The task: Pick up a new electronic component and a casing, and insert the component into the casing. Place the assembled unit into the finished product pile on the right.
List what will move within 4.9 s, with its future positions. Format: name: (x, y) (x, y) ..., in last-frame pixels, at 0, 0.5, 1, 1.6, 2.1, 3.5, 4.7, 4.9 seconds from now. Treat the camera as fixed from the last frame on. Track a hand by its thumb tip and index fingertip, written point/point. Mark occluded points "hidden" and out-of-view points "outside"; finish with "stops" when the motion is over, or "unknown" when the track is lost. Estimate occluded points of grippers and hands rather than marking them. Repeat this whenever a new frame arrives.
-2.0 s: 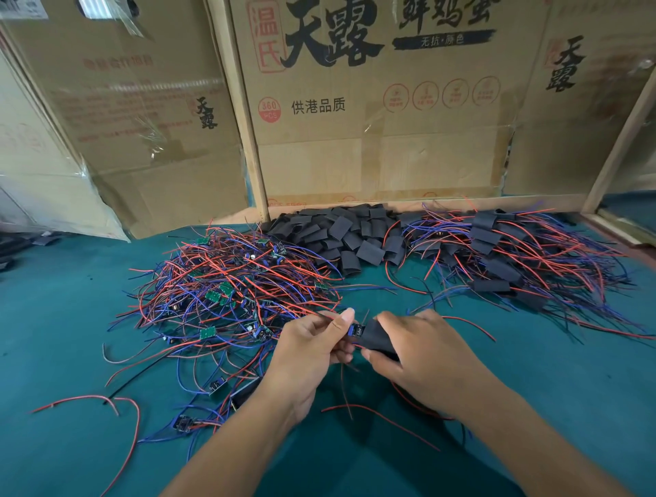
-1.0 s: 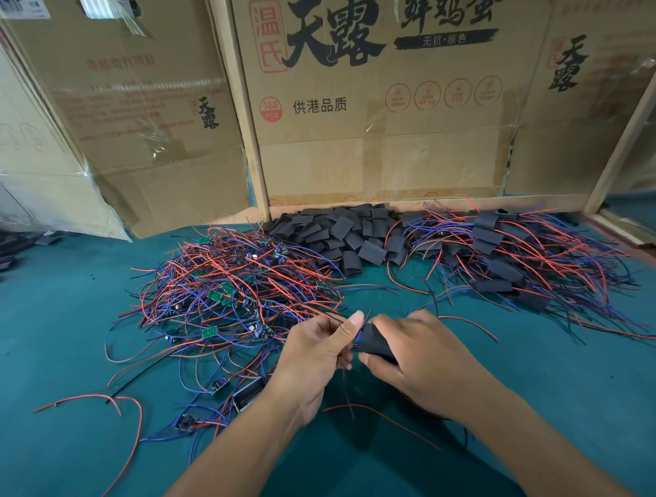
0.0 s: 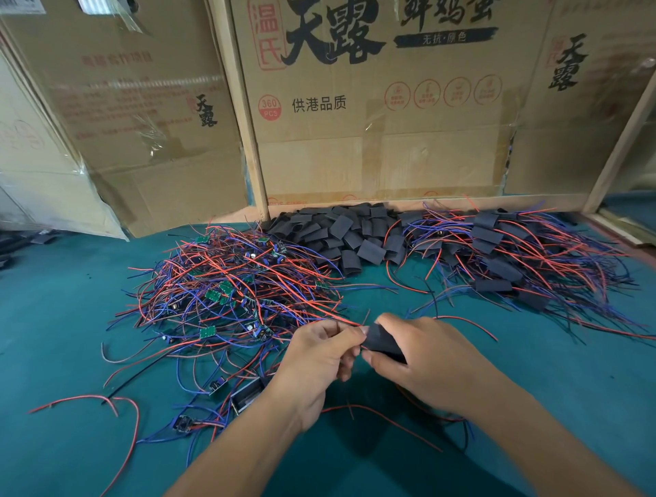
black sleeve casing: (382, 341) (388, 340) (463, 224) (463, 240) stops
black sleeve casing: hidden hidden hidden hidden (393, 278) (374, 323) (353, 339) (353, 326)
small circuit board with wires: hidden hidden hidden hidden hidden (247, 333) (250, 265) (266, 271)
left hand: (367, 331)/(356, 347) (371, 330)/(369, 343) (339, 315)/(349, 326) (285, 295)/(274, 321) (226, 305)/(228, 312) (248, 337)/(242, 333) (245, 256)/(254, 276) (260, 267)/(272, 275)
right hand: (363, 351)/(395, 344) (365, 354)/(395, 345) (458, 215)/(459, 227) (375, 265)/(375, 247) (381, 285)/(379, 277) (375, 304)/(391, 333) (341, 355)/(336, 327) (344, 341)/(337, 316)

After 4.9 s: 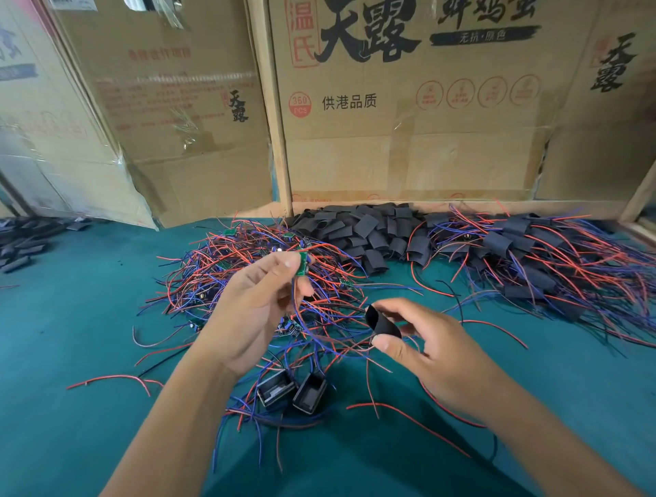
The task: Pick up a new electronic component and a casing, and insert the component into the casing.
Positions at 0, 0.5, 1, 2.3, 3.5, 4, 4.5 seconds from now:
black sleeve casing: (383, 324) (389, 332) (376, 346) (377, 333) (396, 311) (403, 307) (396, 319)
small circuit board with wires: (300, 263) (297, 255) (304, 256) (350, 282) (379, 309) (396, 307) (388, 317)
left hand: (295, 259)/(306, 268) (294, 252)/(297, 267) (299, 252)/(296, 270) (350, 279)/(345, 280) (383, 308)/(373, 317) (385, 312)/(397, 310) (365, 293)/(360, 322)
right hand: (375, 337)/(367, 313) (380, 348)/(372, 317) (368, 361)/(358, 329) (358, 342)/(371, 319) (384, 320)/(393, 290) (407, 298)/(393, 315) (398, 308)/(389, 329)

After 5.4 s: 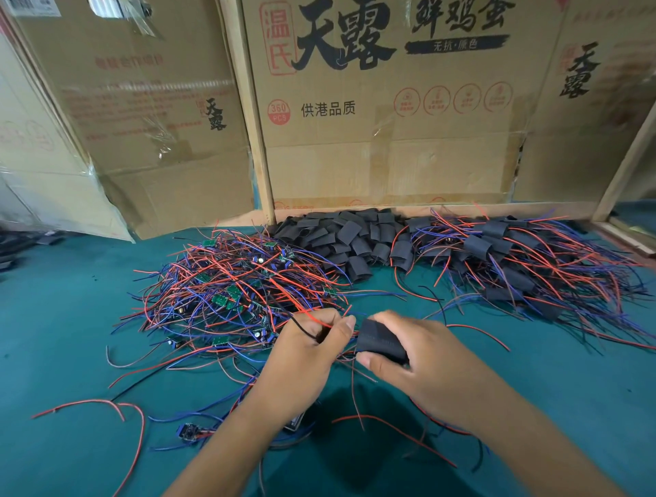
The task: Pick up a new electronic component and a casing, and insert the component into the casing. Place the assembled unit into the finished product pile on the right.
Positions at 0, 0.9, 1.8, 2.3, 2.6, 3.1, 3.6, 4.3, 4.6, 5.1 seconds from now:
black sleeve casing: (380, 341) (477, 206) (487, 231) (487, 231) (487, 231) (487, 231) hidden hidden hidden hidden
black sleeve casing: hidden hidden hidden (379, 318) (371, 325) (396, 300) (432, 273) (430, 273) (420, 280) (418, 285)
small circuit board with blue and red wires: (189, 432) (189, 432) (189, 432) (189, 432) (189, 432) (212, 353) (255, 294) (413, 387) stops
left hand: (353, 316)/(326, 351) (341, 316)/(330, 347) (267, 291)/(264, 319) (207, 308)/(211, 314) (216, 409)/(212, 397) (216, 359)/(203, 360) (271, 312)/(267, 285) (261, 293)/(264, 298) (315, 289)/(310, 289) (339, 273)/(338, 270)
right hand: (361, 354)/(374, 340) (467, 201)/(467, 213) (359, 260)/(378, 269) (373, 335)/(381, 329) (365, 341)/(374, 327) (388, 314)/(397, 301) (423, 282)/(433, 272) (425, 283)/(433, 264) (413, 291)/(424, 273) (413, 296)/(423, 278)

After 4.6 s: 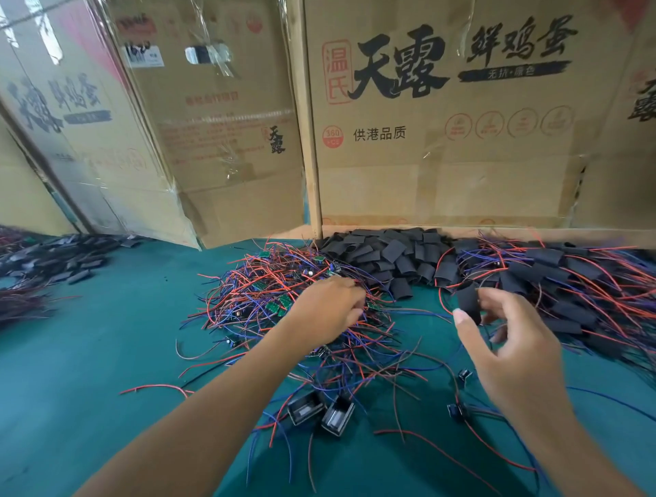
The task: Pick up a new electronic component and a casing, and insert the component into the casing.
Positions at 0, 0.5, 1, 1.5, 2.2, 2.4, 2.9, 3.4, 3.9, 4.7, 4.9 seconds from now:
black sleeve casing: (467, 304) (465, 309) (462, 310) (449, 318) (428, 335) (426, 335) (428, 332) (414, 341) (423, 331) stops
small circuit board with wires: hidden hidden (349, 232) (327, 220) (320, 274) (319, 274) (315, 278) (348, 295) (403, 324) stops
left hand: (361, 305)/(355, 304) (384, 291)/(382, 287) (348, 225)/(367, 211) (336, 215)/(312, 185) (317, 266)/(308, 249) (317, 265)/(305, 251) (315, 268)/(305, 257) (348, 285)/(340, 272) (403, 314)/(393, 324) (399, 318)/(397, 326) (401, 320)/(396, 327)
right hand: (460, 314)/(472, 298) (459, 320)/(471, 303) (456, 321)/(467, 304) (440, 334)/(450, 316) (424, 351)/(422, 326) (422, 353)/(420, 324) (427, 354)/(426, 324) (412, 366)/(413, 333) (420, 351)/(425, 323) (422, 351)/(424, 321) (423, 346)/(424, 319)

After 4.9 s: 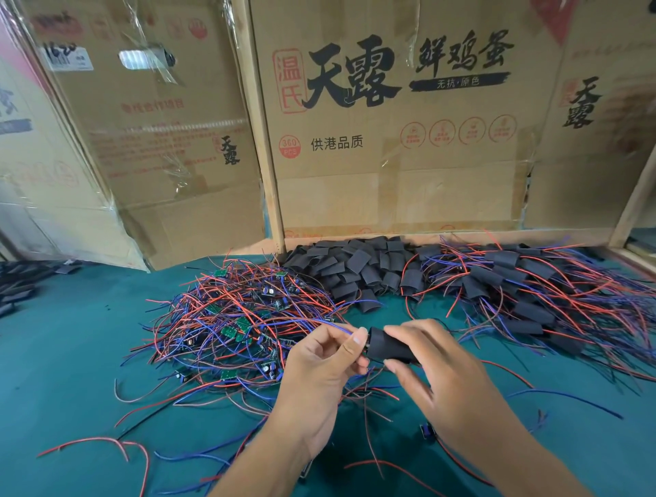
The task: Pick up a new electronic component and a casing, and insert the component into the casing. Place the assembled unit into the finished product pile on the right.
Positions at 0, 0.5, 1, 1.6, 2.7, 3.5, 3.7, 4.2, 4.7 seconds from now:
black sleeve casing: (388, 345) (387, 346) (380, 355) (423, 280) hidden hidden hidden hidden hidden
black sleeve casing: hidden hidden hidden hidden (405, 271) (402, 343) (410, 338) (426, 345) (396, 373)
small circuit board with wires: hidden hidden hidden hidden hidden hidden hidden (305, 299) (283, 298)
left hand: (364, 336)/(361, 345) (361, 334)/(361, 348) (368, 357)/(368, 359) (334, 331)/(346, 337) (287, 321)/(282, 337) (333, 311)/(323, 305) (326, 315)/(322, 314) (311, 291)/(310, 296) (284, 291)/(287, 296)
right hand: (390, 363)/(389, 333) (387, 366)/(387, 335) (386, 371)/(377, 342) (435, 296)/(436, 280) (395, 278)/(403, 259) (399, 356)/(396, 346) (405, 349)/(402, 340) (423, 332)/(415, 336) (392, 388)/(383, 377)

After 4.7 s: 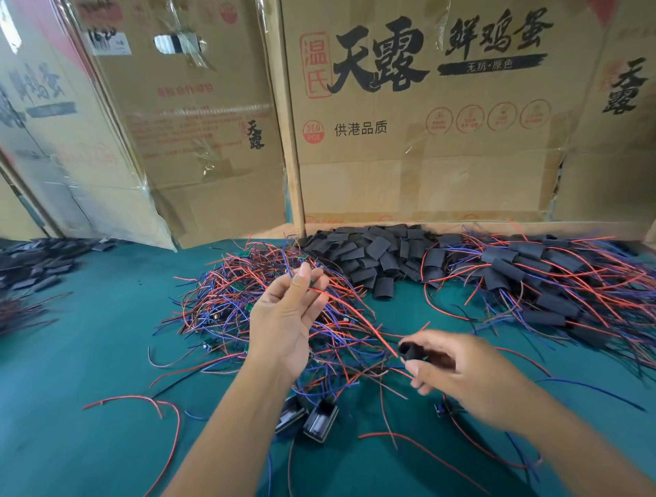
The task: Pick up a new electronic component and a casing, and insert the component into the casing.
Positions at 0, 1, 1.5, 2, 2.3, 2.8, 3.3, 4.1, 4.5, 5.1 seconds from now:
black sleeve casing: (413, 353) (399, 377) (400, 374) (402, 371) (399, 378) (411, 343) (417, 327) (418, 326) (417, 329) (427, 329)
small circuit board with wires: (306, 275) (308, 281) (313, 283) (317, 283) (361, 304) (393, 319) (400, 315) (403, 321) (404, 325) (413, 325)
left hand: (308, 268)/(310, 273) (311, 269)/(310, 275) (318, 272)/(316, 276) (329, 277)/(329, 276) (376, 300)/(374, 302) (389, 301)/(402, 315) (393, 303)/(393, 321) (401, 318)/(389, 332) (406, 327)/(390, 339) (401, 319)/(401, 327)
right hand: (409, 367)/(400, 356) (406, 382)/(381, 364) (407, 377)/(382, 362) (401, 371)/(384, 359) (396, 381)/(387, 376) (405, 346)/(400, 342) (410, 340)/(414, 313) (413, 340)/(415, 310) (414, 343)/(410, 315) (420, 344)/(421, 324)

